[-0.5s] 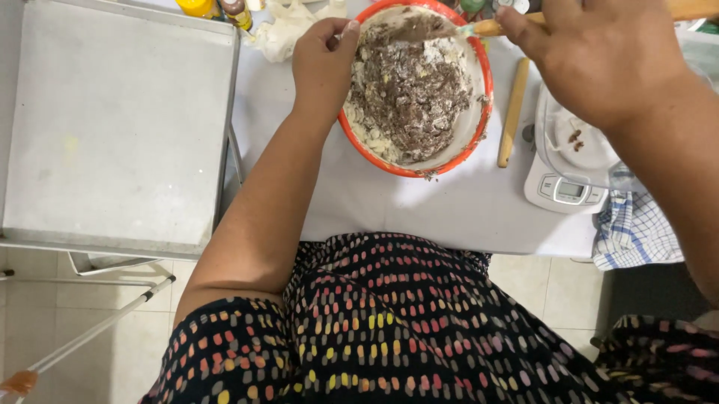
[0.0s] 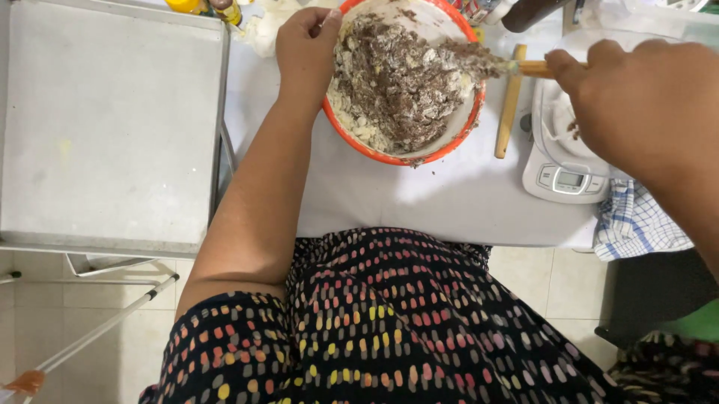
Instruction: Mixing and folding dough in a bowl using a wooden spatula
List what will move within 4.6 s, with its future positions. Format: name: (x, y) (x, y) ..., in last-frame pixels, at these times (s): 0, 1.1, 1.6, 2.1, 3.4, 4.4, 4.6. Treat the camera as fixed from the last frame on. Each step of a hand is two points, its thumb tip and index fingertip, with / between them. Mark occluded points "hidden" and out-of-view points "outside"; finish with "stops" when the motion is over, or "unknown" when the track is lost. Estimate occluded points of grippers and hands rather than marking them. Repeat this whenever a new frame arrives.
orange-rimmed mixing bowl of dough: (403, 76) (398, 60) (398, 53) (404, 74) (416, 76) (407, 83) (405, 82)
wooden-handled spatula: (567, 70) (545, 86) (484, 119) (539, 53) (465, 156) (462, 155) (468, 149)
left hand: (334, 14)/(339, 29) (323, 15)/(329, 29) (322, 15)/(327, 24) (326, 24)/(337, 36) (341, 15)/(352, 29) (320, 56)/(333, 61) (318, 58)/(329, 59)
right hand: (591, 106)/(561, 47) (564, 133)/(573, 93) (505, 163)/(509, 119) (551, 78)/(525, 29) (465, 161)/(454, 152) (460, 150)/(458, 162) (470, 142)/(474, 156)

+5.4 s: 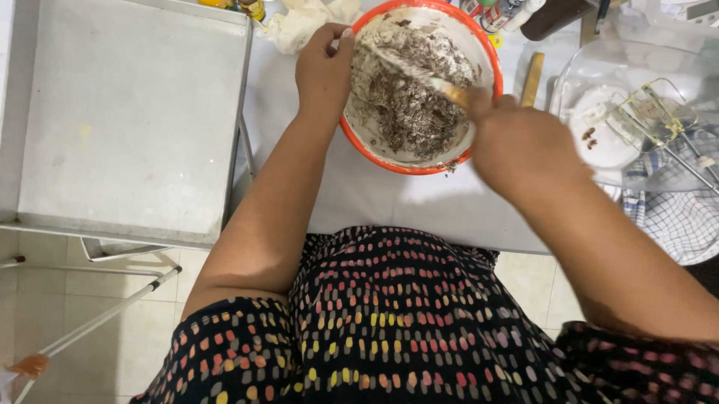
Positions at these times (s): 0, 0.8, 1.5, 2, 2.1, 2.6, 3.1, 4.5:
orange-rimmed mixing bowl of dough: (420, 86) (420, 86) (422, 87) (420, 87) (420, 88) (420, 86) (419, 87) (403, 82)
wooden-handled spatula: (466, 101) (504, 102) (458, 163) stops
left hand: (345, 33)/(355, 43) (346, 35)/(356, 45) (345, 35)/(354, 44) (346, 34)/(354, 43) (346, 34)/(353, 44) (345, 35)/(352, 46) (345, 34)/(352, 43) (330, 39)/(341, 44)
right hand: (495, 134)/(480, 93) (546, 140)/(523, 114) (547, 143)/(529, 116) (499, 142)/(499, 123) (492, 146)/(496, 127) (528, 126)/(522, 113) (477, 101)/(460, 90) (466, 190)/(463, 183)

